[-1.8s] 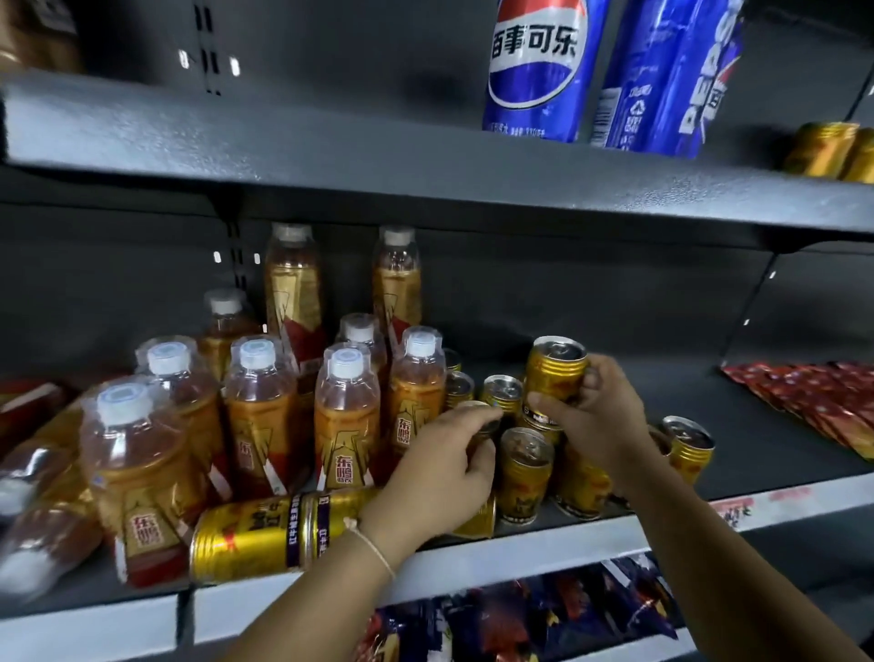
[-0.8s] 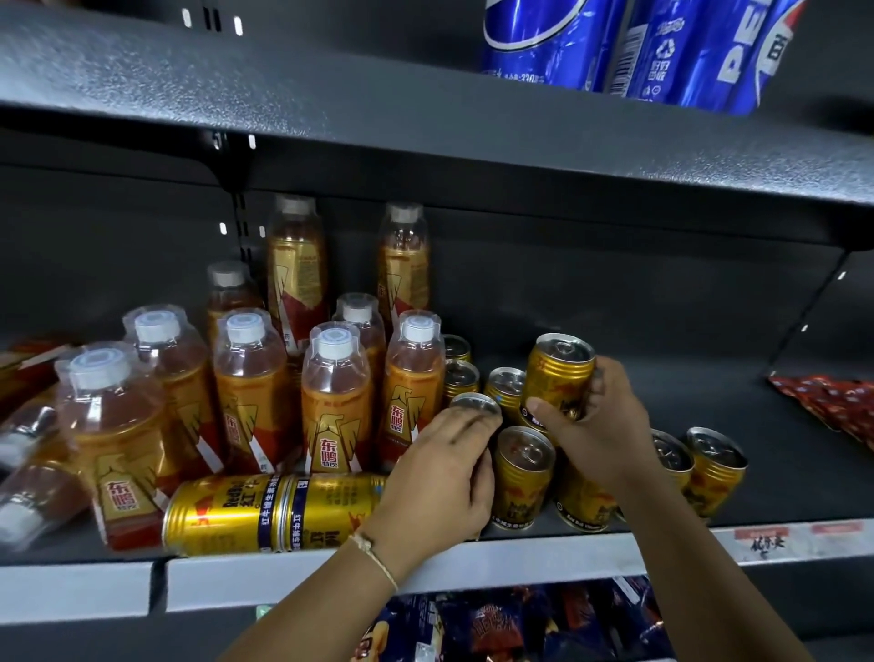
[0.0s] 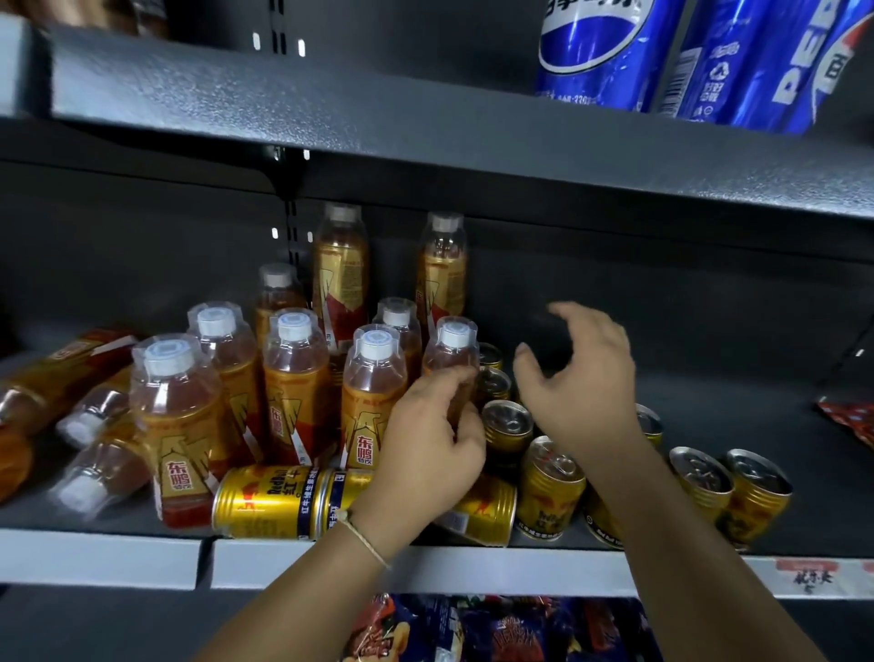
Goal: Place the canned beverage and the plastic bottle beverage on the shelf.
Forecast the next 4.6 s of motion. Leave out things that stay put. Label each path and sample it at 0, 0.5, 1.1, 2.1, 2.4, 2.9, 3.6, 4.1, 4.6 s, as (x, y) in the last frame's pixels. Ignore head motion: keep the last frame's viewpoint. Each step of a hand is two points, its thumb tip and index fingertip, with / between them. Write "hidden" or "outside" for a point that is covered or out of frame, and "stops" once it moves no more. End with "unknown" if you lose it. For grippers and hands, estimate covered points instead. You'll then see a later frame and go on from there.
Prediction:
amber energy drink bottle: (451, 366) (449, 379) (463, 358) (25, 462) outside outside outside outside outside
left hand: (469, 403)/(477, 361) (441, 432)/(445, 389) (443, 447)/(444, 393) (96, 562)/(122, 460) outside outside outside outside outside
right hand: (524, 351)/(550, 310) (423, 368)/(447, 326) (443, 330)/(478, 308) (34, 339)/(110, 318) outside outside outside outside outside

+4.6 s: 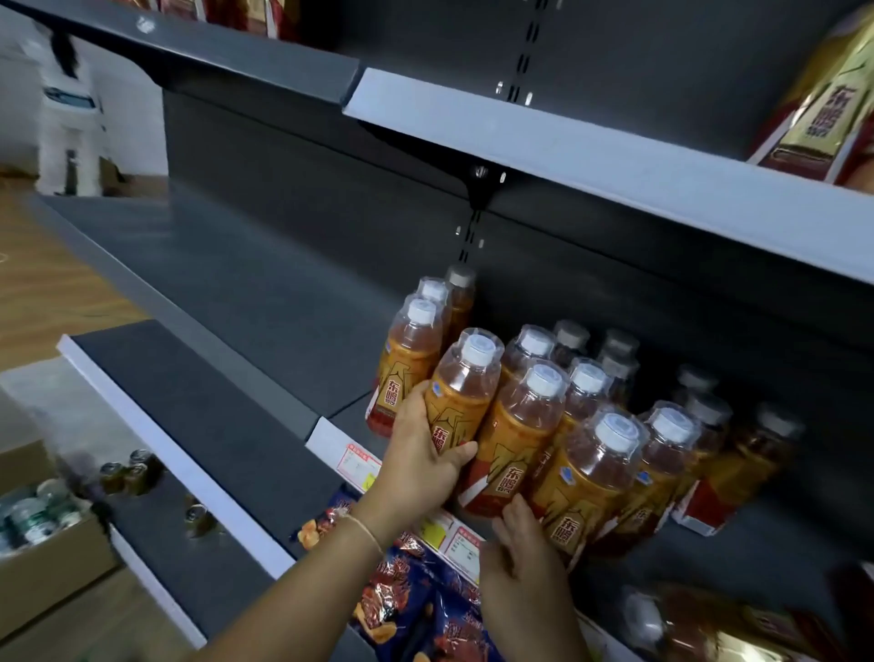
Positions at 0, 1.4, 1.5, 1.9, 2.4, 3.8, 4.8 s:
amber energy drink bottle: (457, 396) (468, 371) (467, 365) (476, 361) (464, 370) (506, 304) (506, 304)
amber energy drink bottle: (524, 358) (524, 358) (524, 358) (524, 358) (524, 358) (518, 372) (479, 352)
left hand: (477, 442)/(441, 376) (442, 412)/(448, 414) (448, 401)/(453, 401) (460, 410)/(451, 386) (445, 431)/(436, 437) (495, 436)/(515, 391) (480, 385)/(459, 370)
right hand: (483, 545)/(508, 487) (471, 540)/(511, 478) (469, 539)/(511, 478) (467, 537)/(511, 479) (462, 531)/(507, 483) (463, 537)/(506, 475) (452, 519)/(499, 461)

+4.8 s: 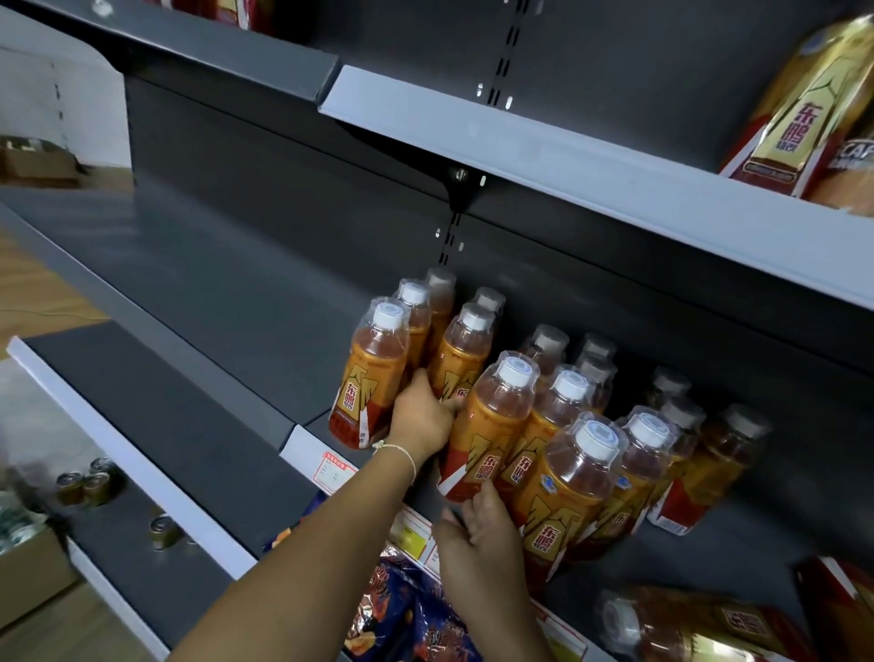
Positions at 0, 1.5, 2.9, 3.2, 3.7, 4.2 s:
amber energy drink bottle: (459, 358) (481, 331) (481, 331) (481, 331) hidden hidden
amber energy drink bottle: (565, 498) (510, 444) (508, 415) (509, 417) (528, 414) (528, 414)
amber energy drink bottle: (630, 480) (630, 480) (598, 462) (598, 463) (611, 463) (611, 463)
left hand: (460, 389)/(439, 374) (476, 462)/(479, 435) (505, 481)/(476, 494) (502, 484)/(471, 502) (740, 565)/(720, 566) outside
right hand: (432, 529)/(479, 467) (485, 500)/(496, 489) (548, 498)/(594, 492) (557, 498)/(595, 496) (786, 575)/(798, 566) outside

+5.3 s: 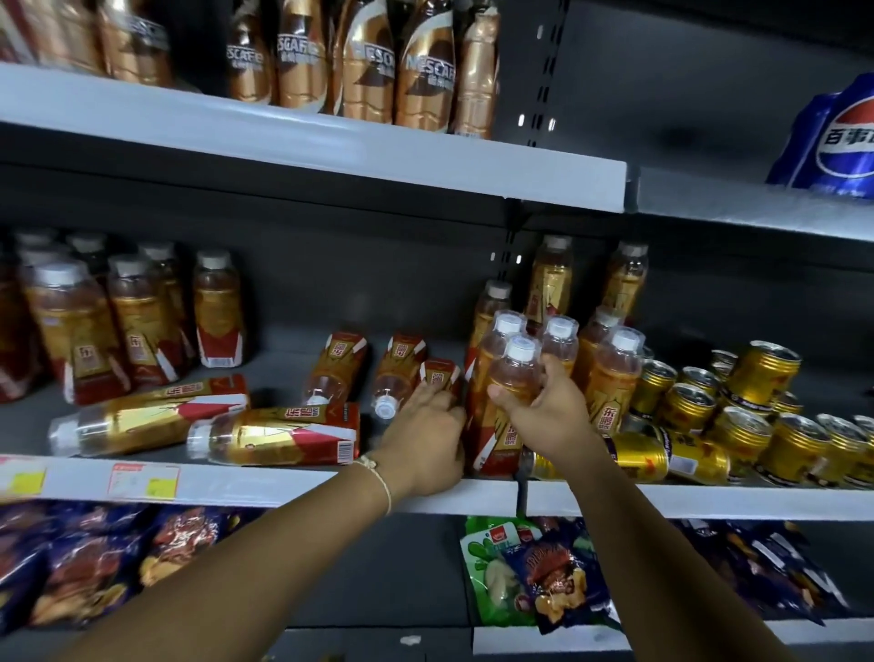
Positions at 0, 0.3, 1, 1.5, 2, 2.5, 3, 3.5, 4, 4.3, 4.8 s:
amber energy drink bottle: (505, 407) (521, 396) (199, 346) outside outside outside outside stops
amber energy drink bottle: (494, 355) (494, 355) (494, 355) (494, 355) (494, 355) (494, 355) (494, 355) (494, 355) (495, 372) (497, 369) (457, 330)
left hand: (459, 444)/(459, 419) (499, 447)/(472, 424) (197, 399)/(205, 363) outside outside outside outside/(7, 363) (327, 360)/(340, 336) (435, 376)/(439, 355) (436, 386)/(440, 368) (449, 381)/(440, 328)
right hand: (489, 389)/(515, 359) (508, 349)/(546, 341) (185, 285)/(245, 297) outside outside outside/(20, 340) (104, 343)/(100, 331) (380, 338)/(384, 321) (482, 335)/(521, 311) (478, 345)/(520, 308) (438, 284)/(474, 284)

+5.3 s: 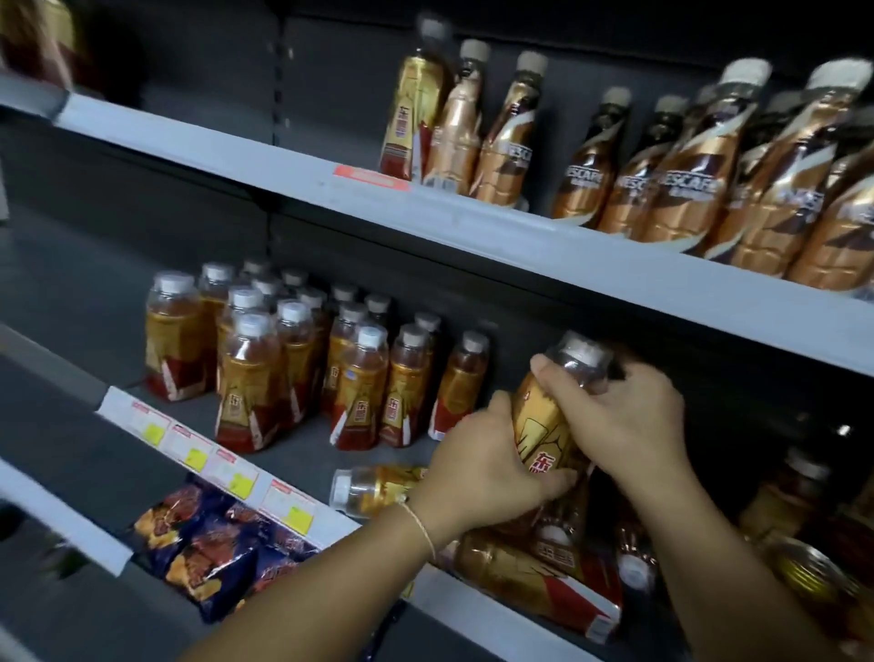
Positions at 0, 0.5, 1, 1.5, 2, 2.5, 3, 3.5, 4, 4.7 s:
amber energy drink bottle: (553, 423) (334, 364) (317, 397) (319, 391) (302, 410) stops
amber energy drink bottle: outside outside outside outside outside outside outside outside outside (639, 470)
left hand: (579, 478)/(526, 417) (360, 402)/(326, 357) (339, 431)/(305, 389) (335, 430)/(302, 380) (299, 435)/(272, 452) (469, 437)/(461, 430) (722, 529)/(717, 500) (819, 586)/(812, 546) (849, 616)/(817, 568) (670, 505)/(622, 455)
right hand: (542, 357)/(564, 380) (423, 376)/(416, 373) (391, 442)/(389, 447) (397, 446)/(395, 451) (396, 447)/(393, 451) (522, 437)/(516, 432) (810, 545)/(813, 530) outside outside (661, 390)/(661, 447)

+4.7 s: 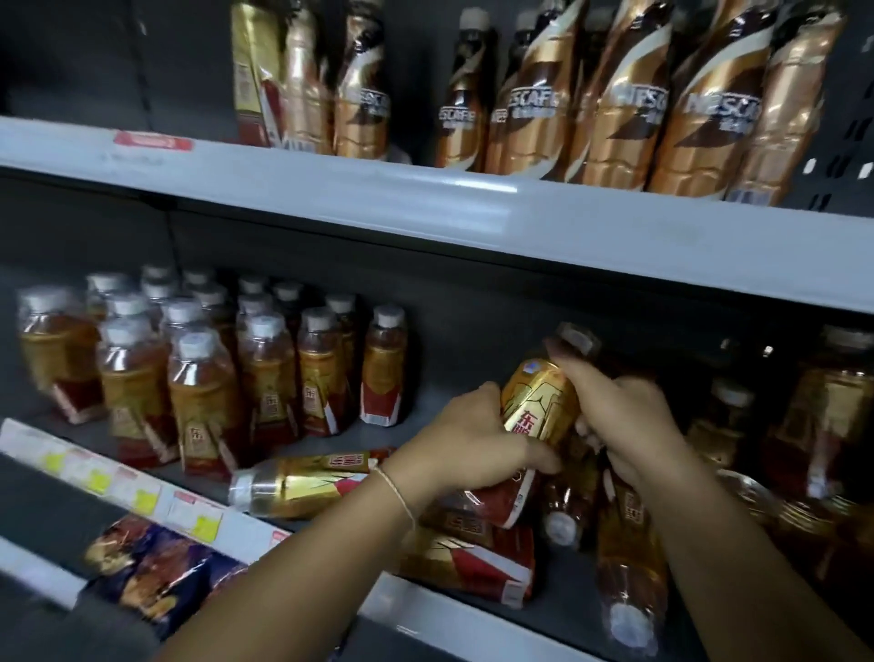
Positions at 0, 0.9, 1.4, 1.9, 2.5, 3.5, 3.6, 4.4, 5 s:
amber energy drink bottle: (530, 426) (71, 296) outside (6, 352) (12, 348) outside outside hidden hidden
left hand: (560, 458)/(520, 412) (199, 358)/(174, 297) (17, 328)/outside (100, 385)/(62, 355) (109, 375)/(56, 364) (15, 383)/(26, 355) (11, 351)/(28, 326) (477, 438)/(492, 417) (804, 547)/(818, 505)
right hand: (547, 338)/(557, 397) (260, 373)/(246, 358) (102, 334)/(102, 313) (111, 334)/(120, 324) (109, 334)/(117, 326) (118, 320)/(105, 312) (133, 299)/(105, 287) (548, 408)/(543, 392) outside

